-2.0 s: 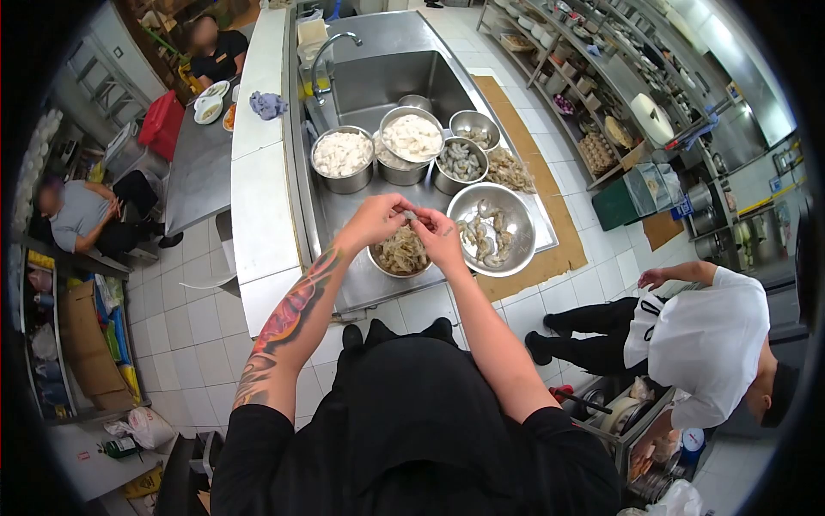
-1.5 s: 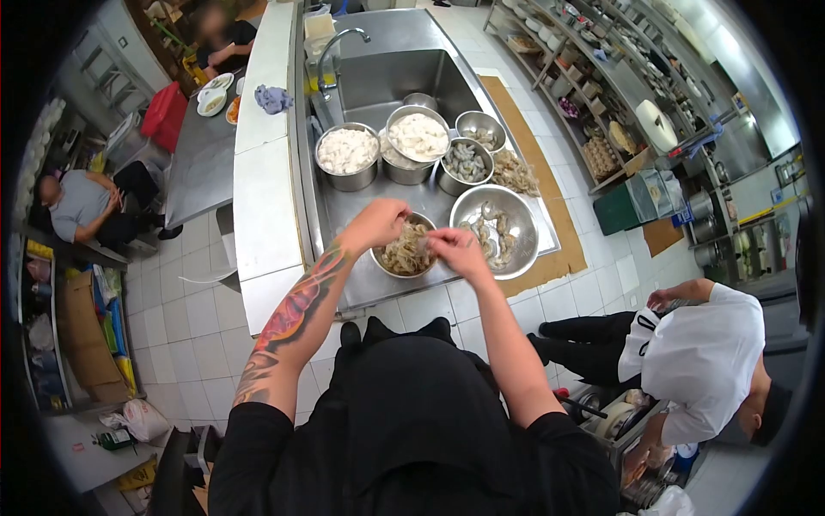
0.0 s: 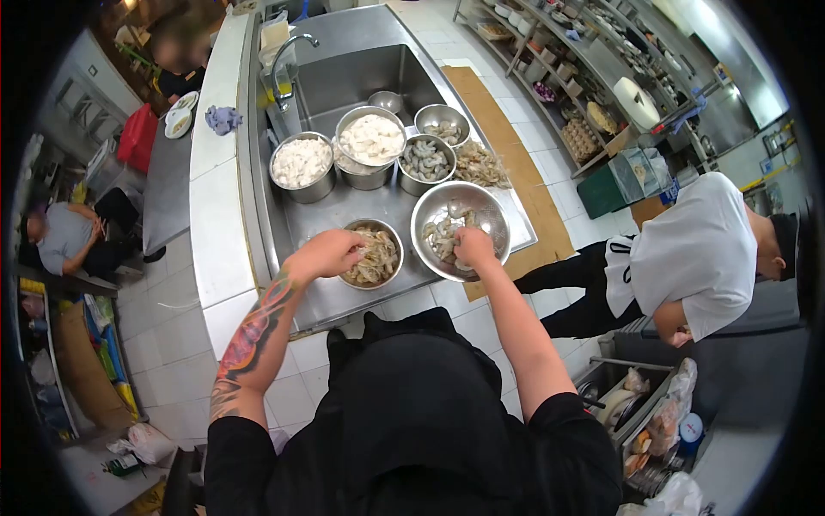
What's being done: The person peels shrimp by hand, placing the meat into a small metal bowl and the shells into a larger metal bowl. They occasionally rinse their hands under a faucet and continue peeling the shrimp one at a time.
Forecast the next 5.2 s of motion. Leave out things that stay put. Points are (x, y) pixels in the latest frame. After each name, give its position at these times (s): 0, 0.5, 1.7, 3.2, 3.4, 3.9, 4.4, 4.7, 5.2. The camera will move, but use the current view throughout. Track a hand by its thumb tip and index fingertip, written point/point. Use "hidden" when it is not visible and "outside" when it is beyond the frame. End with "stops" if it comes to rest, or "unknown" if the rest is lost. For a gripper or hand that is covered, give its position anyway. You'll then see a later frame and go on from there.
raw grey shrimp: (455, 240) (438, 219) (364, 236) (361, 216) (360, 217) (350, 221) (357, 214) stops
left hand: (360, 254)/(361, 244) (360, 231)/(362, 220) (360, 233)/(364, 226) (355, 210)/(356, 206) (351, 211)/(355, 209) (338, 216)/(342, 204) (353, 212)/(351, 212) (355, 211)/(353, 210) (355, 212)/(357, 208)
right hand: (455, 245)/(458, 238) (434, 217)/(435, 212) (365, 239)/(369, 231) (363, 214)/(362, 217) (365, 217)/(364, 217) (371, 234)/(371, 227) (358, 218)/(358, 208) (362, 216)/(361, 208) (362, 213)/(361, 207)

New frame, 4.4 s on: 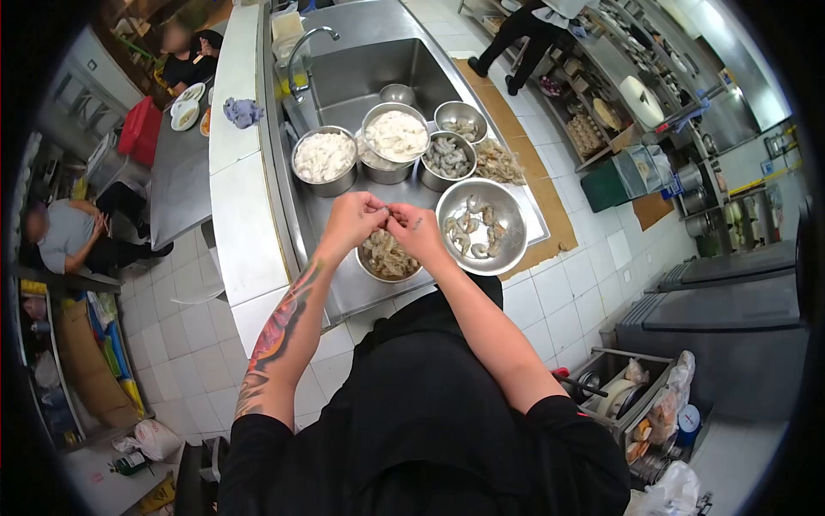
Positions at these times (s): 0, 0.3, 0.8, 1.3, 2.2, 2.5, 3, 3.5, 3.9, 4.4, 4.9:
raw grey shrimp: (388, 210) (391, 212) (390, 210) (398, 219) (391, 216) (388, 228) (391, 221) (391, 220) (387, 220) (471, 207) hidden
left hand: (385, 208)/(382, 208) (388, 208)/(384, 206) (389, 208)/(390, 205) (391, 211)/(396, 204) (385, 213)/(382, 204) (376, 211)/(376, 205) (386, 212)/(384, 206) (379, 213)/(384, 207) (376, 214)/(377, 208) (399, 221)/(398, 206) (393, 234)/(391, 219)
right hand: (388, 214)/(388, 204) (393, 212)/(391, 204) (395, 209)/(393, 203) (403, 212)/(393, 210) (398, 212)/(400, 212) (396, 233)/(394, 228) (392, 217)/(386, 226) (399, 224)/(397, 231) (398, 231)/(396, 221) (478, 186)/(473, 187) (478, 177)/(475, 178)

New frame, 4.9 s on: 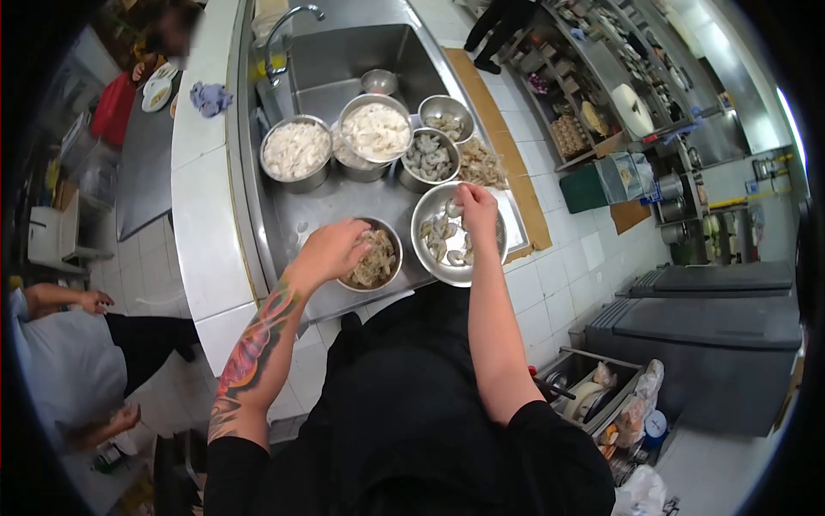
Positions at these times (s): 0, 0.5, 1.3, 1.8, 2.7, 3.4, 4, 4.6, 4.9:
raw grey shrimp: hidden (449, 226) (387, 245) (374, 250) (370, 237) (358, 228) (366, 214) stops
left hand: (367, 245)/(366, 227) (372, 256)/(373, 238) (384, 247)/(390, 235) (371, 246)/(372, 241) (368, 237)/(374, 228) (349, 220)/(352, 214) (360, 217)/(360, 205) stops
right hand: (462, 183)/(458, 183) (454, 229)/(452, 223) (392, 246)/(395, 236) (382, 254)/(373, 241) (374, 242)/(372, 245) (362, 232)/(363, 235) (375, 218)/(374, 207) (364, 219)/(363, 207) (367, 216)/(364, 208)

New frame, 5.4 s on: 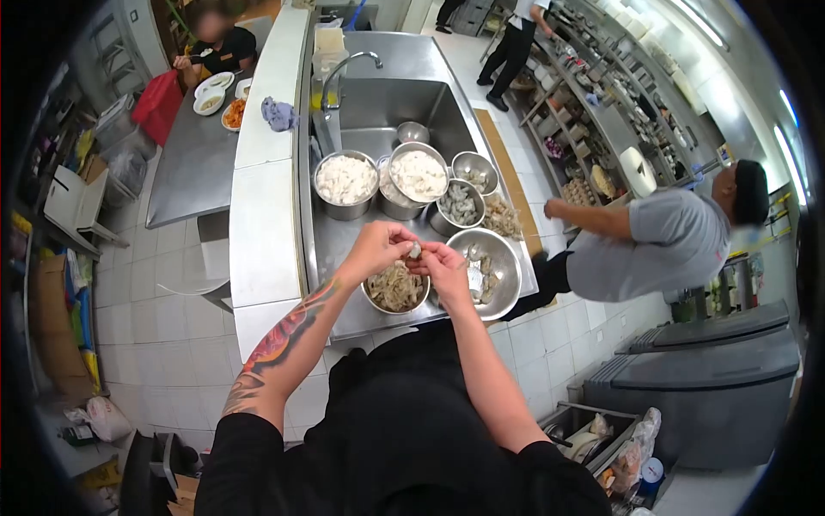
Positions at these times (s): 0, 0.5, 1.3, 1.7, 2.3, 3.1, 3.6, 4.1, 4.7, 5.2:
raw grey shrimp: (415, 250) (420, 253) (406, 255) (409, 249) (406, 264) hidden hidden hidden hidden hidden
raw grey shrimp: hidden hidden hidden hidden hidden hidden hidden (468, 290) (416, 256) (417, 255)
left hand: (411, 245)/(414, 240) (418, 248)/(420, 240) (395, 238)/(396, 230) (409, 244)/(411, 237) (402, 232)/(407, 226) (403, 253)/(416, 247) (410, 260)/(416, 252) (414, 266)/(418, 259) (413, 263)/(420, 246) (411, 254)/(421, 244)
right hand: (423, 246)/(416, 243) (426, 246)/(419, 243) (417, 257)/(414, 256) (416, 248)/(408, 257) (414, 266)/(412, 261) (496, 237)/(491, 237) (479, 286)/(477, 281) (472, 288)/(474, 286) (419, 254)/(421, 241) (424, 254)/(418, 252)

